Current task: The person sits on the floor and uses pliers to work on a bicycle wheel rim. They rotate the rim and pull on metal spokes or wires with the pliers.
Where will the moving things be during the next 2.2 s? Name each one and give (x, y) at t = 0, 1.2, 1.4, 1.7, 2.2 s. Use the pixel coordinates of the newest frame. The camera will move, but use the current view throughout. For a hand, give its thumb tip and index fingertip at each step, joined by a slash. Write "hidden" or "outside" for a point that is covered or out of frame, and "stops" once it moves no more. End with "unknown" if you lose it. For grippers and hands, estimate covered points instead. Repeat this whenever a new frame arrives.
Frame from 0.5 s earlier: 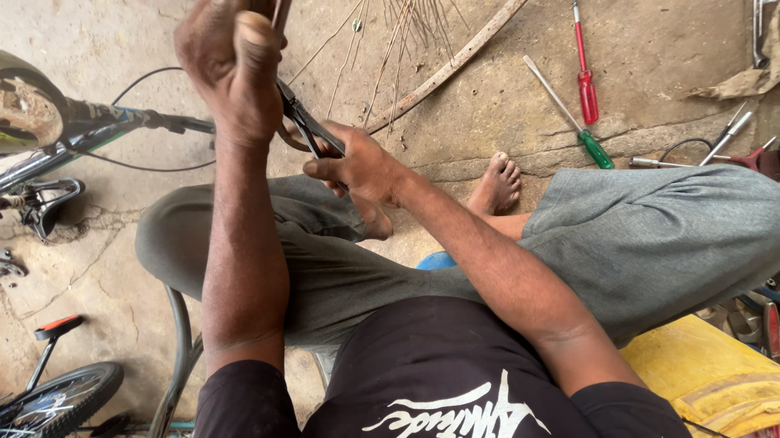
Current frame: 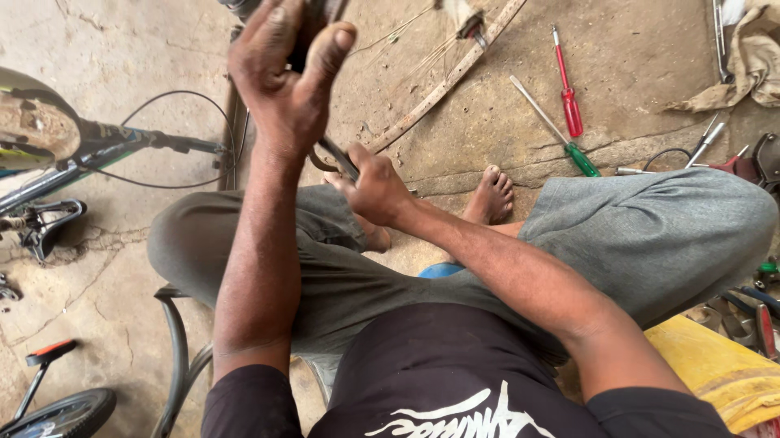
rusty bicycle wheel rim: (427, 103) (447, 76) (436, 77) (430, 86) (450, 92)
dark metal pliers: (334, 157) (432, 190) stops
wheel hub with metal spokes: (453, 22) (534, 175) (532, 176) (531, 175) (542, 169)
left hand: (346, 36)/(331, 19) (357, 29)/(320, 16) (316, 47)/(282, 54) (343, 27)/(303, 28) outside
right hand: (335, 179)/(345, 176) (511, 129)/(520, 121) (513, 127)/(520, 117) (509, 128)/(516, 119) (522, 120)/(533, 114)

